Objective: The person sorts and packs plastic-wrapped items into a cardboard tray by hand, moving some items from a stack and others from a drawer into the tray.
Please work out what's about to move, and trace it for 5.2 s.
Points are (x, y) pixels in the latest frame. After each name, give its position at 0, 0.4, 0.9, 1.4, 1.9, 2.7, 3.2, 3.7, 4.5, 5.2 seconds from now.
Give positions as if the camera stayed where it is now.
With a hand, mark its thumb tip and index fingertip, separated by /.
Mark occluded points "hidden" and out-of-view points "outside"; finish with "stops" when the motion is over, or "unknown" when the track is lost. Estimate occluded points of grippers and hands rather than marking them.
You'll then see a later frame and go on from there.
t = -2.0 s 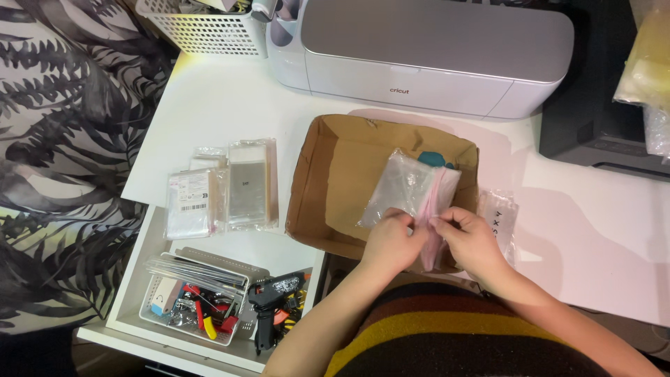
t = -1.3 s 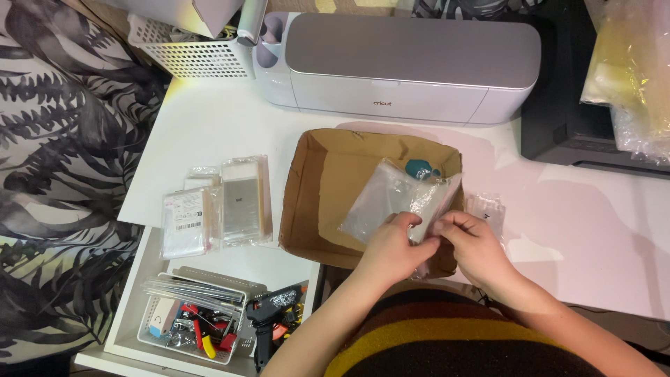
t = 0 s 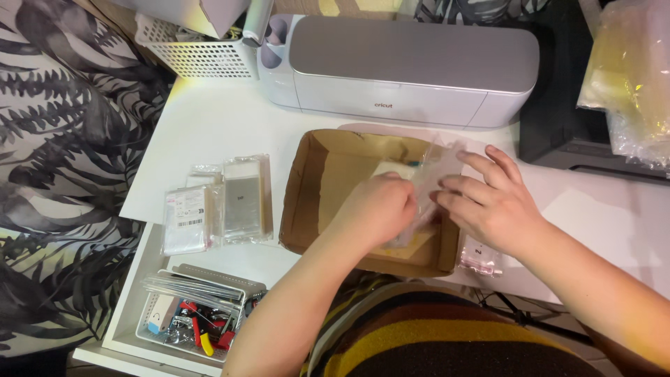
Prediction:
clear bag pack with pink end strip: (424, 194) (422, 172) (411, 186) (368, 180) (381, 212) (375, 204) (373, 212) stops
left hand: (413, 206)/(406, 213) (403, 200)/(406, 204) (402, 188)/(393, 203) (317, 194)/(320, 190) (315, 212)/(310, 202) (370, 247)/(349, 192) (363, 256)/(355, 194) (374, 236)/(366, 206) (393, 250)/(390, 227) (384, 258)/(382, 237)
right hand: (447, 205)/(439, 202) (434, 214)/(433, 217) (452, 185)/(445, 181) (430, 201)/(429, 186) (425, 234)/(430, 205) (383, 244)/(396, 205) (518, 164)/(524, 147) (644, 155)/outside outside outside

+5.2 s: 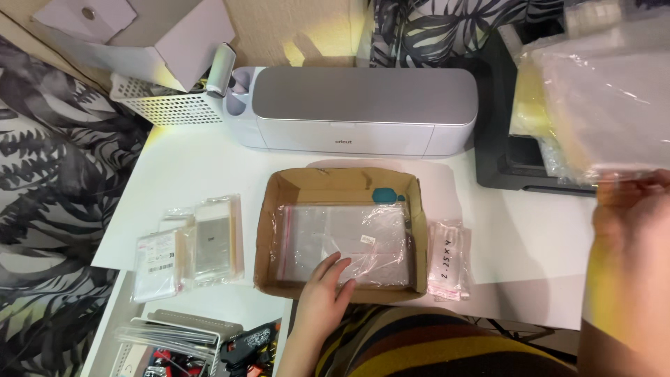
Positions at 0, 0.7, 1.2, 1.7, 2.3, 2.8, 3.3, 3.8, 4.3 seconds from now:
thick bag pack with wide pink strips: (612, 105) (388, 198) (340, 236) (325, 235) (323, 244) (324, 240) (338, 232) (351, 251) (351, 251)
left hand: (352, 288)/(349, 267) (362, 232)/(381, 206) (335, 238)/(336, 241) (253, 228)/(271, 228) (289, 267)/(281, 229) (336, 293)/(307, 242) (331, 295)/(302, 241) (324, 286)/(305, 249) (333, 291)/(317, 255)
right hand: (647, 175)/(651, 192) (467, 248)/(469, 225) (416, 236)/(415, 215) (411, 250)/(409, 250) (384, 262)/(410, 216) (378, 297)/(368, 247) (387, 261)/(382, 237) (567, 148)/(577, 135) (610, 138)/(656, 106)

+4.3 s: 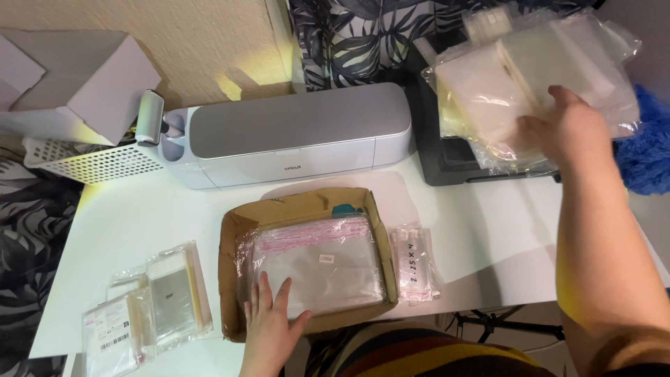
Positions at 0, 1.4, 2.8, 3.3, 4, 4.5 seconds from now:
medium clear bag pack with white label: (555, 65) (313, 254) (302, 289) (294, 295) (299, 290) (255, 295)
left hand: (310, 319)/(288, 285) (294, 302)/(279, 281) (301, 287)/(303, 280) (292, 298)/(295, 299) (321, 332)/(278, 291) (246, 305)/(240, 292)
right hand: (528, 126)/(557, 93) (389, 221)/(381, 223) (323, 297)/(310, 273) (320, 281)/(328, 292) (325, 260)/(330, 267) (305, 290)/(295, 275)

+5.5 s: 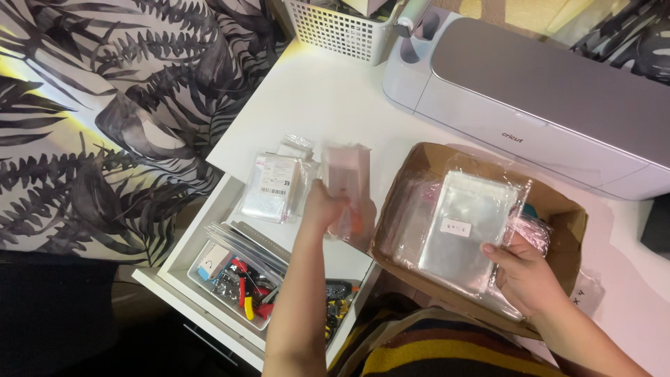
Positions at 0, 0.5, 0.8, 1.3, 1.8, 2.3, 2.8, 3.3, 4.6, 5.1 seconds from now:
medium clear bag pack with white label: (469, 230) (471, 235) (421, 207) (430, 225) (410, 217) (331, 179) hidden hidden hidden hidden
narrow clear bag pack with white header: (347, 188) (429, 231) (454, 240) (480, 232) (465, 219) (352, 176) (345, 201) stops
large whitish bag pack in loose wrap: hidden hidden hidden hidden hidden hidden hidden outside (536, 231) (529, 229)
left hand: (349, 208)/(333, 195) (434, 241)/(400, 209) (453, 250)/(439, 229) (416, 248)/(400, 231) (450, 300)/(416, 250) (342, 212)/(307, 218) (338, 227)/(290, 223) (390, 236)/(362, 208) (487, 246)/(485, 226) (489, 256)/(485, 212)
right hand: (487, 252)/(500, 260) (464, 250)/(465, 247) (492, 241)/(456, 238) (496, 240)/(485, 236) (478, 233)/(469, 235) (460, 273)/(448, 258) (501, 277)/(495, 259) outside outside/(625, 333) (550, 245)/(553, 230)

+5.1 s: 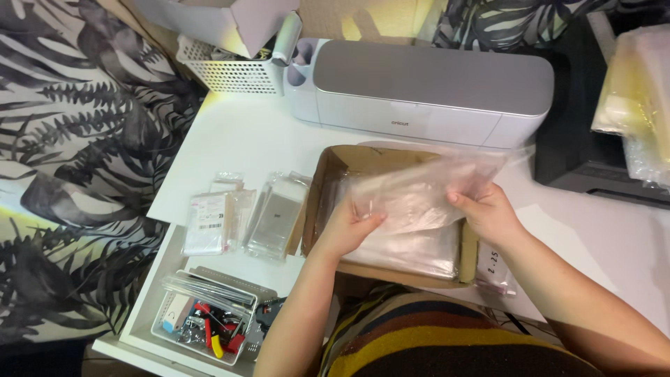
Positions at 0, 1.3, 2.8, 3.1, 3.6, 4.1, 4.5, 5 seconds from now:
large whitish bag pack in loose wrap: (424, 194) (391, 213) (402, 255) stops
large wide clear bag pack: (649, 84) (649, 84) (649, 84) outside outside (515, 188) (442, 196) (418, 200)
left hand: (390, 224)/(378, 188) (350, 229)/(343, 203) (363, 273)/(365, 207) (372, 271)/(366, 216) (409, 271)/(408, 238) (414, 216)/(408, 196) (376, 228)/(373, 221) (370, 227)/(367, 201)
right hand: (450, 203)/(450, 190) (377, 291)/(368, 270) (599, 195)/(606, 187) outside outside (545, 278)/(541, 265) (476, 232)/(476, 225) (485, 214)/(489, 207)

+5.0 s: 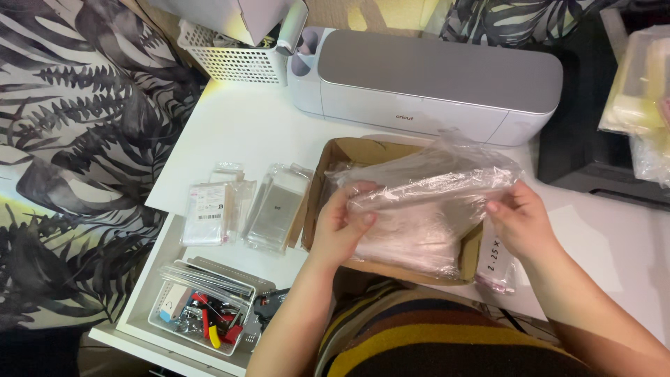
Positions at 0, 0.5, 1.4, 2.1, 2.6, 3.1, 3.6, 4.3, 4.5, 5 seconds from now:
large wide clear bag pack: (429, 191) (436, 167) (434, 194) (423, 217) (415, 207) (397, 218) (402, 204) (404, 210) (402, 216) (402, 216)
left hand: (374, 219)/(372, 193) (372, 199)/(365, 195) (355, 181)/(350, 147) (364, 244)/(356, 240) (381, 255)/(383, 258) (402, 280)/(398, 253) (401, 254)/(389, 195) (403, 255)/(390, 195) (397, 247)/(382, 195) (395, 257)/(386, 222)
right hand: (489, 210)/(494, 203) (514, 182)/(525, 160) (518, 178)/(523, 137) (477, 237)/(473, 209) (428, 157)/(422, 162) (392, 196)/(397, 172) (411, 259)/(416, 204) (422, 251)/(420, 210) (499, 225)/(503, 213) (474, 269)/(519, 243)

